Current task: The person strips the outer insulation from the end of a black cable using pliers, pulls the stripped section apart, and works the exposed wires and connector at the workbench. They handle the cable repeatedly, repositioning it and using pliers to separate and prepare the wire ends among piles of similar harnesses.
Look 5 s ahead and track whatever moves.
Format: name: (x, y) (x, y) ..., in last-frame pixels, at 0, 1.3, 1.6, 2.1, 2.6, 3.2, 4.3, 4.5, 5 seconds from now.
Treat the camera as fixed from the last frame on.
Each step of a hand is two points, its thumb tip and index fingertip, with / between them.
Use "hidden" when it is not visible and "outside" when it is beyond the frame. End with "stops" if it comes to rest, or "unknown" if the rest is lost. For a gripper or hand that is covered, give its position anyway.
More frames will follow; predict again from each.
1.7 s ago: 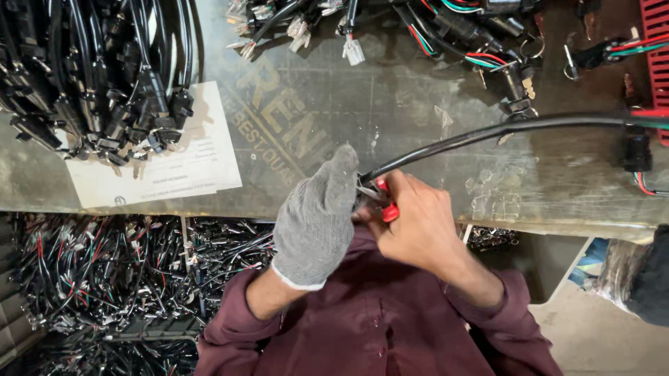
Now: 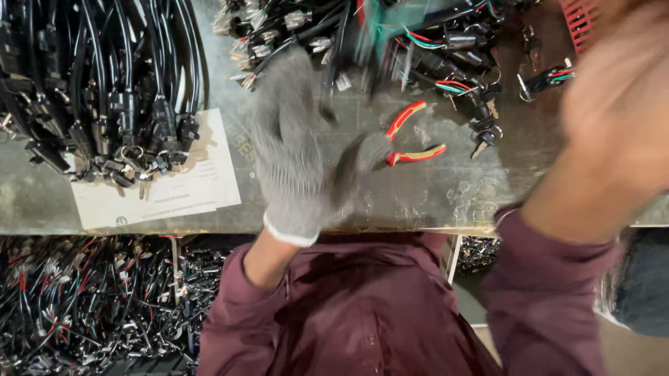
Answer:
black ignition switch cable: hidden (328, 234) (301, 224) (467, 276) (321, 141) (245, 204) (255, 178) (271, 193) (295, 114)
left hand: (377, 145)/(310, 92) (351, 263)/(352, 218) (330, 240)/(303, 212) (422, 297)/(429, 273) (324, 187)/(337, 163) (357, 212)/(330, 171) (364, 219)/(368, 191) (368, 243)/(367, 226) (341, 199)/(351, 165)

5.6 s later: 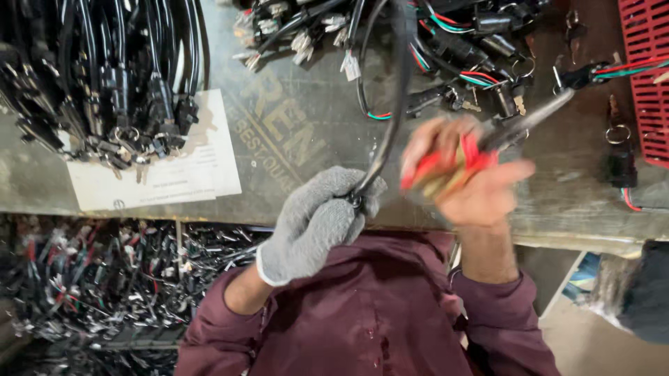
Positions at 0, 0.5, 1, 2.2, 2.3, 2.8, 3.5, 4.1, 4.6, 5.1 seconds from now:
red and yellow pliers: (470, 155) (385, 198) (384, 206) (375, 204) (373, 190) (393, 152) stops
black ignition switch cable: (398, 99) (422, 120) (410, 114) (420, 128) (408, 132) hidden hidden hidden hidden hidden
black ignition switch cable: (362, 65) (362, 65) (362, 65) (362, 65) (362, 65) (429, 38) (373, 237) (493, 303) (383, 116) (262, 189)
left hand: (346, 204)/(368, 184) (338, 215)/(336, 181) (363, 224)/(345, 171) (345, 233)/(338, 174) (328, 219)/(319, 170) (330, 177)/(309, 125) (364, 236)/(365, 191) (432, 293)/(440, 273) (318, 180)/(357, 170) (352, 201)/(340, 183)
right hand: (407, 166)/(407, 146) (359, 183)/(382, 173) (357, 210)/(372, 188) (363, 198)/(372, 178) (370, 188)/(378, 177) (392, 71)/(408, 73) (364, 270)/(363, 255) (551, 340)/(487, 325) (446, 155)/(440, 132) (373, 202)/(376, 170)

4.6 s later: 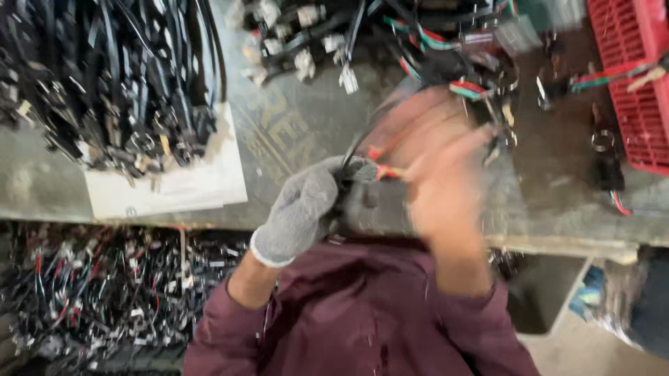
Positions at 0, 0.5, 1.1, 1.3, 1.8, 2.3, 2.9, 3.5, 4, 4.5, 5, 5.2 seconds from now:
red and yellow pliers: (383, 163) (383, 163) (383, 163) (383, 163) (383, 163) (383, 163) (391, 176) (387, 207) (384, 208) (390, 216) (382, 211) (385, 214)
black ignition switch cable: (374, 120) (268, 196) (281, 150) (303, 133) (291, 174) (321, 126) (363, 107) (416, 144) (407, 125) (399, 125) (401, 127) (443, 193)
left hand: (318, 185)/(355, 176) (351, 208)/(340, 190) (355, 207)/(331, 162) (369, 204)/(353, 173) (366, 222)/(368, 212) (369, 216)/(373, 206) (345, 201)/(352, 184) (340, 230)/(344, 209) (361, 233)/(347, 176) (352, 229)/(349, 190) (363, 242)/(363, 186) (363, 265)/(384, 206)
right hand: (436, 160)/(430, 140) (372, 210)/(374, 179) (368, 205)/(365, 180) (375, 197)/(365, 182) (361, 223)/(358, 225) (369, 225)/(358, 196) (381, 184)/(399, 157) (364, 203)/(380, 190) (375, 208)/(376, 185) (383, 223)/(395, 205) (368, 217)/(383, 201) (359, 218)/(377, 204)

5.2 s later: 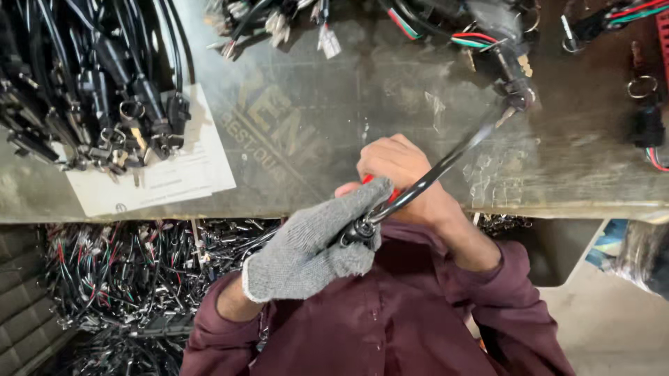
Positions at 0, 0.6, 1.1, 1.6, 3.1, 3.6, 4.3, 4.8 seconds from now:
red and yellow pliers: (383, 189) (389, 127) (402, 110) stops
black ignition switch cable: (444, 165) (118, 67) hidden hidden hidden hidden hidden hidden
black ignition switch cable: hidden hidden hidden (491, 57) (308, 49) (235, 183) (254, 138) (272, 188)
left hand: (359, 248)/(378, 183) (197, 165)/(146, 124) (332, 151)/(315, 101) (377, 179)/(380, 156) (304, 148)/(318, 123) (345, 185)/(323, 165) (360, 197)/(361, 172) (356, 211)/(360, 201)
right hand: (357, 193)/(374, 177) (366, 136)/(397, 91) outside (469, 133)/(443, 133) (375, 125)/(372, 93) (362, 175)/(352, 153) (365, 180)/(350, 172) (362, 213)/(347, 202)

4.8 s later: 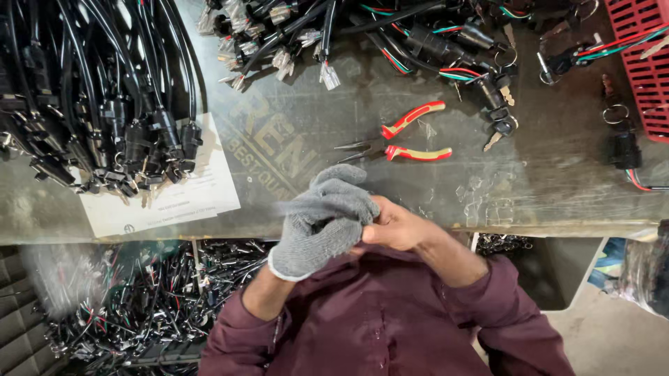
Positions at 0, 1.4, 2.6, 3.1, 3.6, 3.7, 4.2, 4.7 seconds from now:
red and yellow pliers: (398, 140) (380, 191) (388, 213) (371, 171) (395, 129) stops
black ignition switch cable: (277, 211) (360, 131) (419, 152) (254, 196) hidden hidden hidden hidden
black ignition switch cable: hidden hidden hidden hidden hidden hidden (393, 175) (282, 208)
left hand: (357, 233)/(360, 223) (351, 245)/(337, 189) (358, 264)/(368, 201) (287, 198)/(263, 165) (329, 183)/(307, 139) (344, 187)/(322, 138) (388, 224)/(379, 198) (327, 223)/(326, 209)
right hand: (363, 235)/(348, 224) (368, 198)/(373, 178) (339, 213)/(372, 196) (356, 194)/(379, 153) outside outside/(518, 15) (375, 224)/(369, 228) (349, 235)/(356, 222)

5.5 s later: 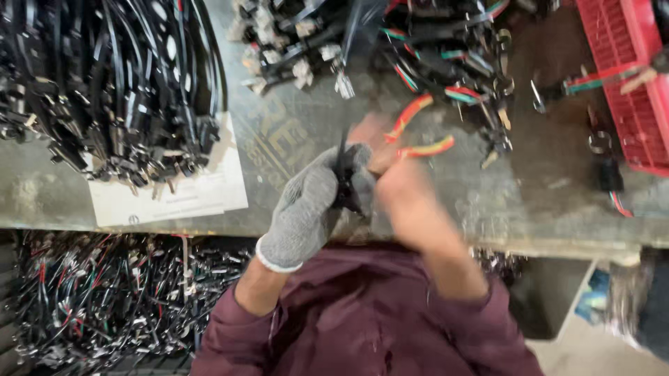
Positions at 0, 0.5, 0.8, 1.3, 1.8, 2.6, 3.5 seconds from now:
red and yellow pliers: (410, 136) (410, 136) (410, 136) (410, 136) (410, 136) (385, 197) (384, 212)
black ignition switch cable: (345, 125) (257, 216) (254, 202) (258, 170) (297, 117) (411, 126) (405, 123)
left hand: (335, 188)/(348, 161) (354, 221)/(329, 185) (356, 219)/(355, 189) (365, 221)/(370, 193) (352, 211)/(362, 190) (343, 228)/(345, 201) (364, 235)/(339, 186)
right hand: (397, 163)/(376, 133) (368, 213)/(369, 189) (377, 215)/(368, 192) (371, 209)/(354, 194) (362, 210)/(368, 187) (374, 204)/(376, 184) (374, 219)/(387, 201)

